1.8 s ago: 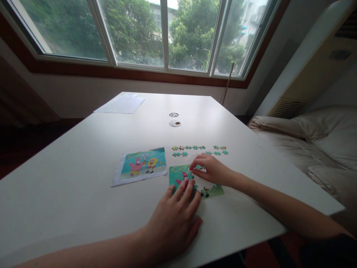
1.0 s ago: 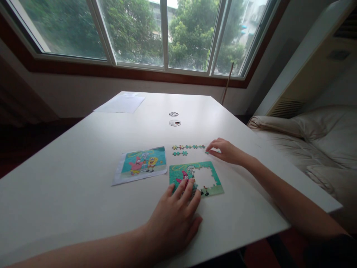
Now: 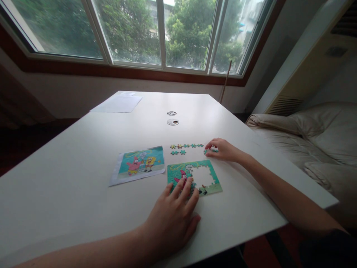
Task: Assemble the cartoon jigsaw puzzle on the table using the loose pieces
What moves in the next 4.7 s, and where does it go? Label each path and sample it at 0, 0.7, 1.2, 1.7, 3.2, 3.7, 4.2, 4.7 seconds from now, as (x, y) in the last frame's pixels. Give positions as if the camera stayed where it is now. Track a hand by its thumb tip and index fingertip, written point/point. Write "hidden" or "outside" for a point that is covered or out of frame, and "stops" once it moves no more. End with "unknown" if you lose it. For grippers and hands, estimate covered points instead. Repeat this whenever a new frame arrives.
teal jigsaw piece with pale face: (206, 152) (203, 153) (199, 156) (196, 165) (190, 169) (191, 169) (190, 168) (189, 165)
left hand: (198, 216)/(200, 192) (197, 216)/(199, 192) (196, 215)/(199, 192) (193, 198)/(193, 181) (194, 199)/(194, 181) (194, 199)/(193, 181) (193, 199)/(193, 179) (194, 209)/(195, 191)
right hand: (207, 155)/(206, 151) (207, 154)/(205, 153) (204, 157)/(199, 153) (199, 165)/(196, 165) (195, 172)/(193, 169) (196, 171)/(195, 170) (196, 169)/(194, 168) (216, 188)/(201, 160)

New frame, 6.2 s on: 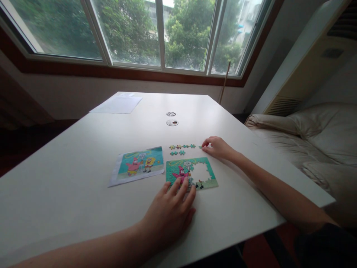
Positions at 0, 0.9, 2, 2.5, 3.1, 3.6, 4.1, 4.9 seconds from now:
teal jigsaw piece: (201, 147) (205, 148) (192, 174) (192, 175) (192, 174) (191, 176) hidden hidden
left hand: (193, 208)/(195, 190) (193, 207)/(196, 189) (195, 216)/(200, 204) (195, 216)/(201, 204) (195, 216)/(201, 204) (196, 212)/(200, 203) (194, 210)/(198, 197) (194, 209)/(199, 196)
right hand: (203, 148)/(202, 148) (204, 153)/(206, 148) (194, 177)/(193, 173) (195, 179)/(193, 174) (195, 179)/(196, 176) (196, 170)/(198, 169) (190, 148)/(190, 145) (193, 149)/(192, 146)

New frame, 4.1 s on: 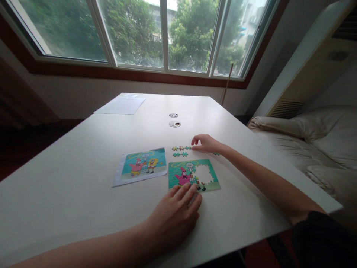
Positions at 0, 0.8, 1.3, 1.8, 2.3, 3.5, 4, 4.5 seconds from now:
teal and yellow jigsaw piece: (189, 148) (193, 148) (208, 172) (206, 178) stops
teal patterned jigsaw piece: (216, 147) (216, 147) (216, 147) (216, 147) (216, 147) (216, 147) (216, 147) (201, 161)
left hand: (196, 212)/(200, 199) (197, 212)/(201, 199) (196, 212)/(201, 199) (195, 212)/(201, 199) (196, 211)/(201, 199) (195, 212)/(201, 199) (196, 213)/(201, 197) (197, 210)/(197, 189)
right hand: (193, 149)/(192, 146) (195, 151)/(195, 148) (211, 172)/(206, 171) (209, 180)/(205, 177) (207, 181)/(204, 179) (218, 150)/(219, 147) (217, 150)/(217, 146) (204, 162)/(205, 158)

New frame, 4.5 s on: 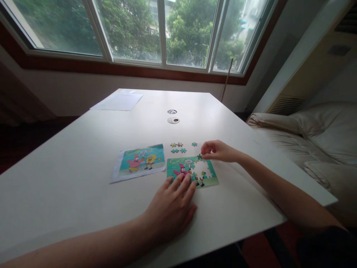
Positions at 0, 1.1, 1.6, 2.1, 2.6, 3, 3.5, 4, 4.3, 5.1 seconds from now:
teal patterned jigsaw piece: (200, 156) (193, 169) (193, 170) (193, 169) (193, 169) hidden hidden hidden hidden hidden
yellow and red jigsaw piece: (221, 144) (221, 144) (221, 144) (221, 144) (221, 143) (221, 143) (219, 143) (201, 161) (199, 164) (197, 170)
left hand: (195, 205)/(196, 184) (195, 206)/(196, 185) (195, 202)/(196, 185) (195, 198)/(195, 183) stops
right hand: (203, 158)/(203, 154) (195, 170)/(195, 168) (196, 170)/(195, 169) (197, 169)/(198, 168) (204, 157)/(204, 157) (224, 144)/(223, 143) (221, 145)/(222, 144) (204, 165)/(200, 161) (200, 165)/(197, 162) (198, 169)/(197, 167)

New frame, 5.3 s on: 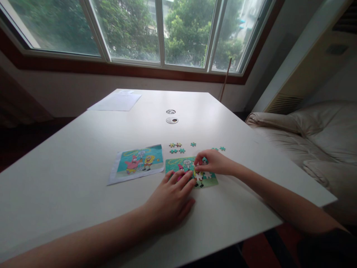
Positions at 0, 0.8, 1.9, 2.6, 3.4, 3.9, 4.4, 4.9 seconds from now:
yellow and green jigsaw piece: (172, 145) (172, 145) (199, 156) (201, 169) (201, 171) (201, 176) stops
right hand: (197, 170)/(196, 166) (189, 146)/(188, 146) (201, 157)/(201, 155) (203, 168)/(203, 168) (203, 169)/(203, 169) (207, 178)/(210, 176) (210, 186)/(212, 180) (186, 148)/(186, 147)

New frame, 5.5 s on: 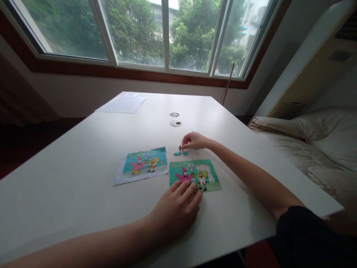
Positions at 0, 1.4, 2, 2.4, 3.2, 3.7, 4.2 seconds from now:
yellow multicolored jigsaw piece: (181, 148) (205, 176) stops
plain turquoise jigsaw piece: (197, 148) (197, 148) (197, 148) (197, 148) (197, 148) (197, 147) (210, 159)
left hand: (196, 205)/(202, 194) (197, 205)/(202, 195) (198, 208)/(206, 191) (199, 209)/(206, 191) (199, 208)/(207, 191) (200, 209)/(206, 192) (203, 212)/(210, 202)
right hand: (182, 149)/(184, 148) (207, 179)/(208, 177) (221, 186)/(211, 163) (222, 187)/(211, 164) (211, 158)/(207, 153) (198, 152)/(197, 148) (211, 160)/(210, 158)

